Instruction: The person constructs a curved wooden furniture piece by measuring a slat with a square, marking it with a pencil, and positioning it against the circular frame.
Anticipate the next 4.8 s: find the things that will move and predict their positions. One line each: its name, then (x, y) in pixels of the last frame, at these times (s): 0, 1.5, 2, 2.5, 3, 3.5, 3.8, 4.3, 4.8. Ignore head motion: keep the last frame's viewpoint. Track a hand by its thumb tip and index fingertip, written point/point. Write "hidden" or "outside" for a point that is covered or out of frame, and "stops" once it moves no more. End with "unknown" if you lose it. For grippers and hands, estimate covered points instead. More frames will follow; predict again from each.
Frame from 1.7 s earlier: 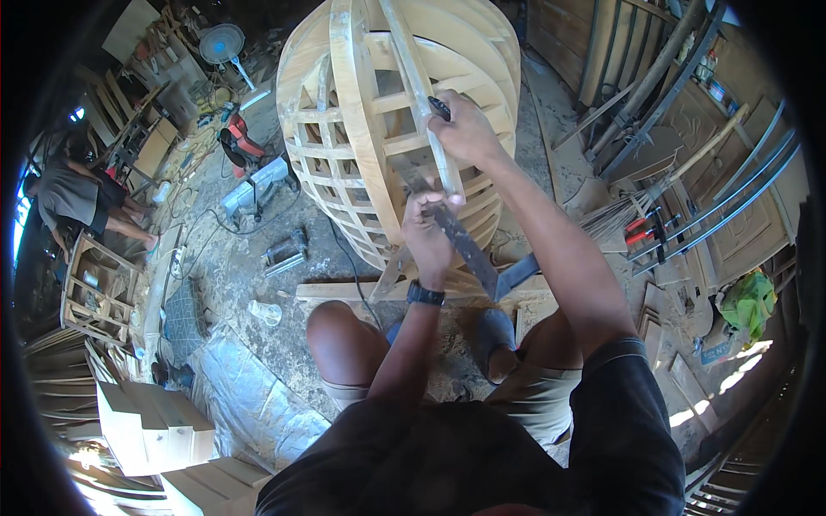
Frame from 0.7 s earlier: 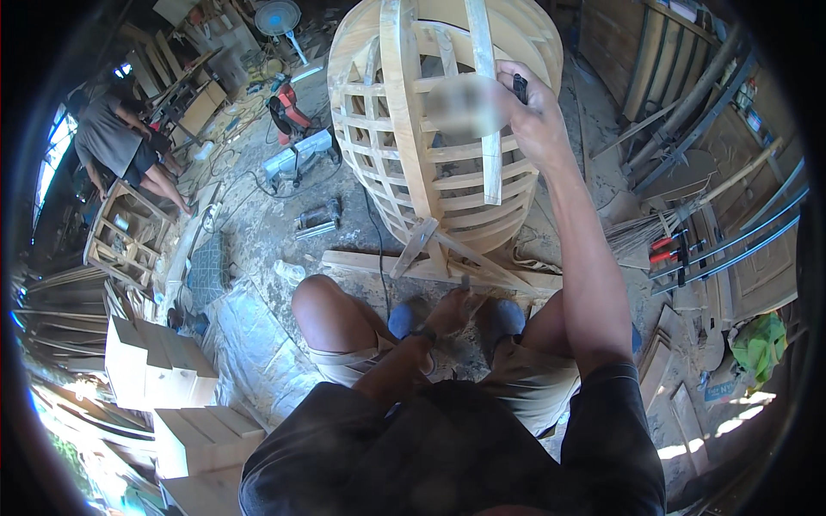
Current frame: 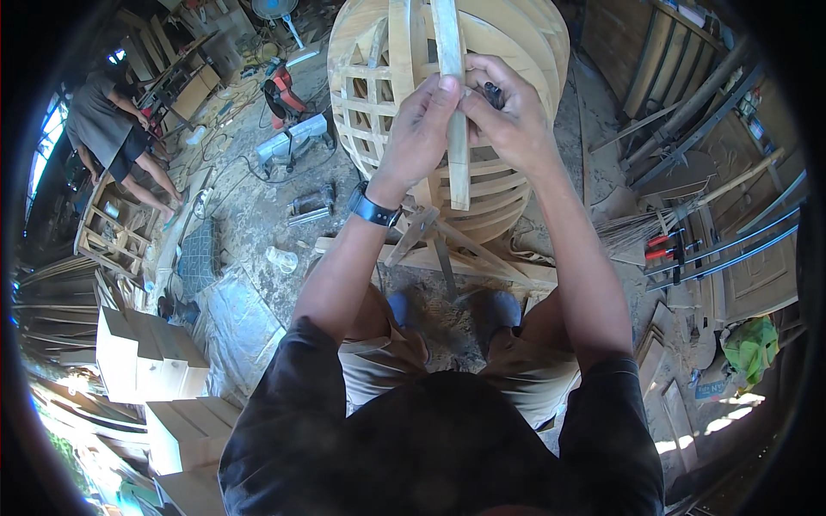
long curved wooden slat: (452, 75) (398, 92) (367, 89) (310, 91) (248, 141) (281, 150) (277, 115) (403, 72) (459, 54)
black marking pen: (492, 94) (493, 179) (562, 112) (458, 167) (450, 160) (461, 142) (479, 156) (488, 161) (481, 145)
left hand: (447, 79)/(472, 85) (396, 88)/(417, 77) (372, 101)/(387, 90) (335, 126)/(337, 120) (276, 163)/(282, 153) (332, 188)/(330, 185) (336, 171)/(333, 168) (428, 185)/(423, 184) (472, 207)/(467, 200)
right hand: (461, 95)/(459, 71) (461, 180)/(459, 159) (536, 96)/(526, 82) (442, 174)/(436, 159) (434, 162)/(428, 158) (448, 131)/(439, 121) (464, 139)/(456, 131) (467, 152)/(469, 143) (452, 144)/(464, 127)

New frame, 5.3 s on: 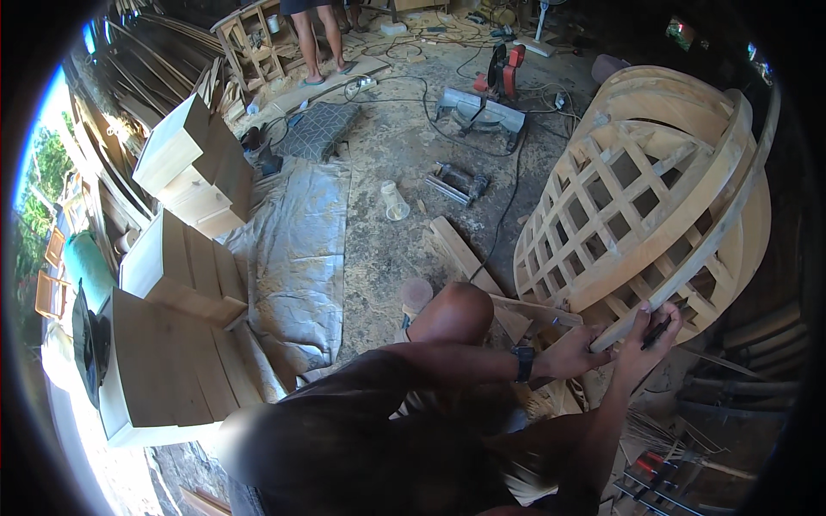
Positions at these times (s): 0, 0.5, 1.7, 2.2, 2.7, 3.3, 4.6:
long curved wooden slat: (710, 243) (706, 246) (705, 241) (705, 242) (702, 244) (700, 238) (576, 166)
black marking pen: (656, 332) (652, 329) (651, 335) (654, 337) (653, 337) (649, 332) (672, 345)
left hand: (608, 357)/(608, 348) (599, 365)/(594, 357) (586, 373)/(578, 368) (582, 377)/(580, 374) (583, 378)/(579, 375) (588, 371)/(576, 370) (552, 219)/(567, 244)
right hand: (648, 307)/(662, 304) (645, 312)/(657, 305) (642, 318)/(654, 311) (644, 319)/(658, 315) (643, 319)/(658, 314) (639, 316)/(654, 309) (672, 330)/(664, 322)

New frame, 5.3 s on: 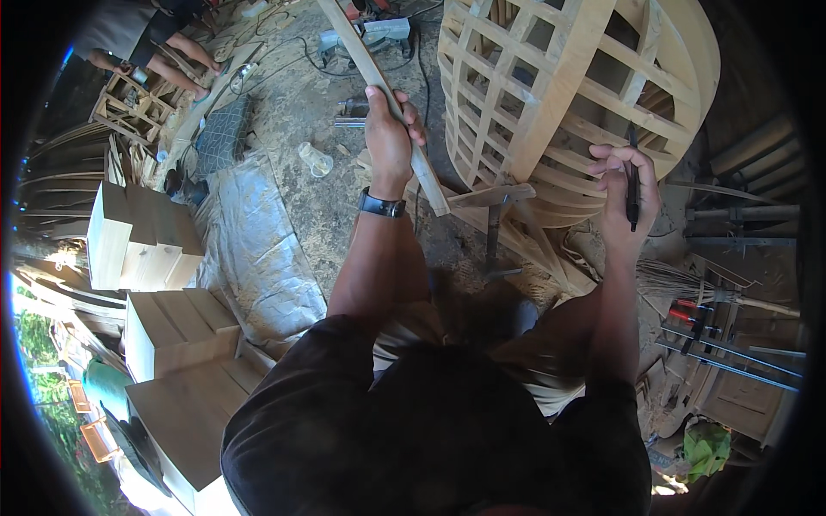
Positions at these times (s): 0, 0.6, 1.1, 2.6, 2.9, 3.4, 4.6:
long curved wooden slat: (374, 80) (368, 59) (368, 53) (379, 50) (380, 55) (386, 50) (354, 43)
black marking pen: (632, 178) (626, 179) (625, 180) (617, 177) (615, 176) (617, 177) (653, 64)
left hand: (365, 89)/(403, 100) (371, 92)/(408, 103) (375, 92)/(410, 105) (385, 93)/(418, 108) (386, 94)/(420, 108) (393, 93)/(425, 110) (376, 90)/(409, 103)
right hand: (613, 160)/(611, 151) (610, 161)/(604, 158) (614, 156)/(605, 143) (600, 160)/(604, 139) (599, 159)/(602, 139) (598, 159)/(602, 141) (639, 44)/(660, 53)

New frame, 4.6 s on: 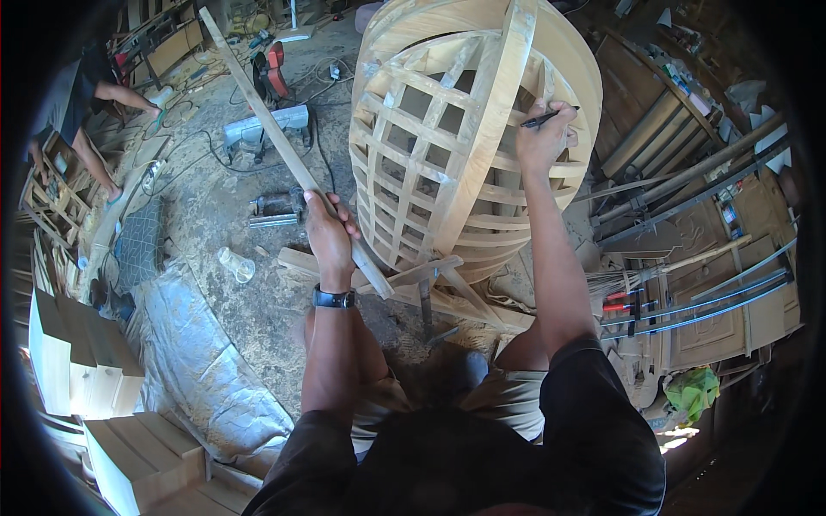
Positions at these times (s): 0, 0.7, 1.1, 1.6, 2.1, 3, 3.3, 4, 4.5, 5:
long curved wooden slat: (281, 144) (286, 142) (293, 139) (297, 135) (303, 132) (303, 138) (304, 139) (298, 135) (292, 138) (299, 137)
black marking pen: (547, 117) (544, 117) (542, 117) (543, 118) (540, 131) (539, 176) (537, 176) (536, 189) (576, 187) (586, 142)
right hand: (535, 102)/(553, 105) (534, 104)/(550, 105) (531, 104)/(548, 105) (529, 106)/(545, 104) (535, 125)/(544, 118) (520, 165)/(538, 160) (526, 161)/(538, 159) (527, 187)/(543, 174) (572, 181)/(586, 176) (551, 147)/(595, 133)

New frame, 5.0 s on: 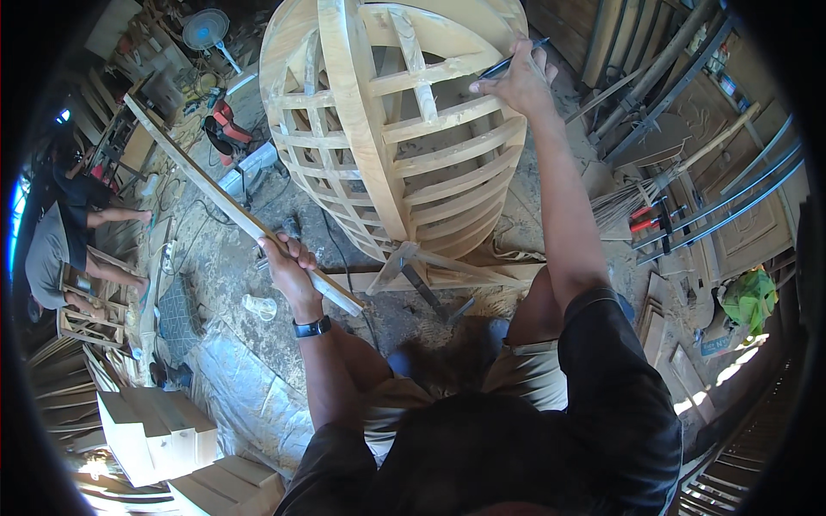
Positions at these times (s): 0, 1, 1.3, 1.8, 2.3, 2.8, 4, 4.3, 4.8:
long curved wooden slat: (225, 203) (225, 202) (223, 204) (219, 208) (220, 208) (223, 209) (221, 211) (219, 215) (217, 218)
black marking pen: (510, 62) (530, 69) (541, 76) (524, 65) (522, 63) (538, 70) (505, 101) (530, 97) (494, 105)
left hand: (258, 242)/(285, 239) (257, 242)/(285, 240) (257, 242)/(283, 240) (255, 243)/(280, 242) (257, 243)/(281, 242) (258, 240)/(281, 244) (272, 234)/(285, 251) (269, 235)/(281, 253) (268, 234)/(280, 257)
right hand: (474, 86)/(517, 48) (491, 79)/(540, 57) (509, 67)/(556, 57) (492, 79)/(530, 50) (490, 69)/(532, 48) (509, 82)/(558, 60) (454, 122)/(513, 89) (477, 105)/(539, 87) (447, 129)/(505, 92)

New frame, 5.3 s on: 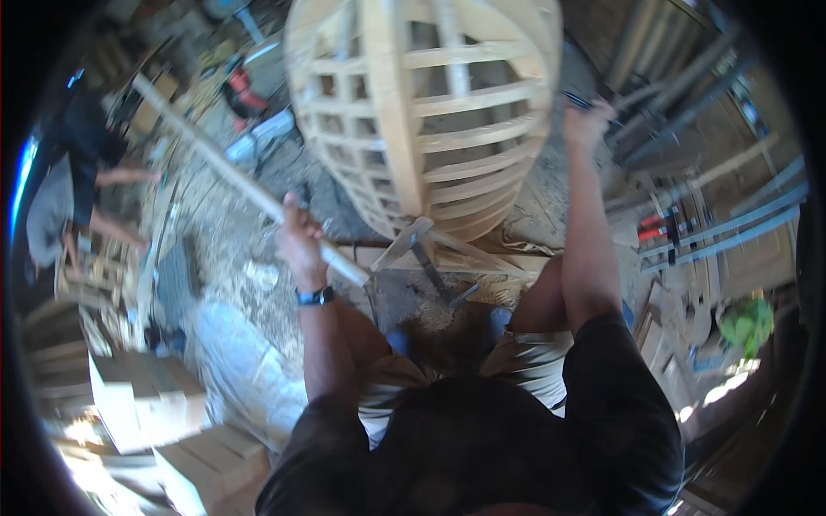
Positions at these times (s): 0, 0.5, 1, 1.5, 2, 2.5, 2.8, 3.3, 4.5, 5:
long curved wooden slat: (239, 179) (272, 197) (277, 166) (263, 149) (262, 149) (263, 154) (265, 151) (263, 155) (266, 148) (273, 158)
left hand: (289, 195)/(299, 215) (297, 192)/(313, 217) (319, 182)/(335, 203) (323, 185)/(335, 202) (323, 181)/(335, 198) (323, 184)/(334, 201) (325, 183)/(336, 200) (323, 185)/(333, 201) (326, 185)/(339, 206) (326, 190)/(336, 208)
right hand: (556, 98)/(598, 105) (581, 95)/(596, 100) stops

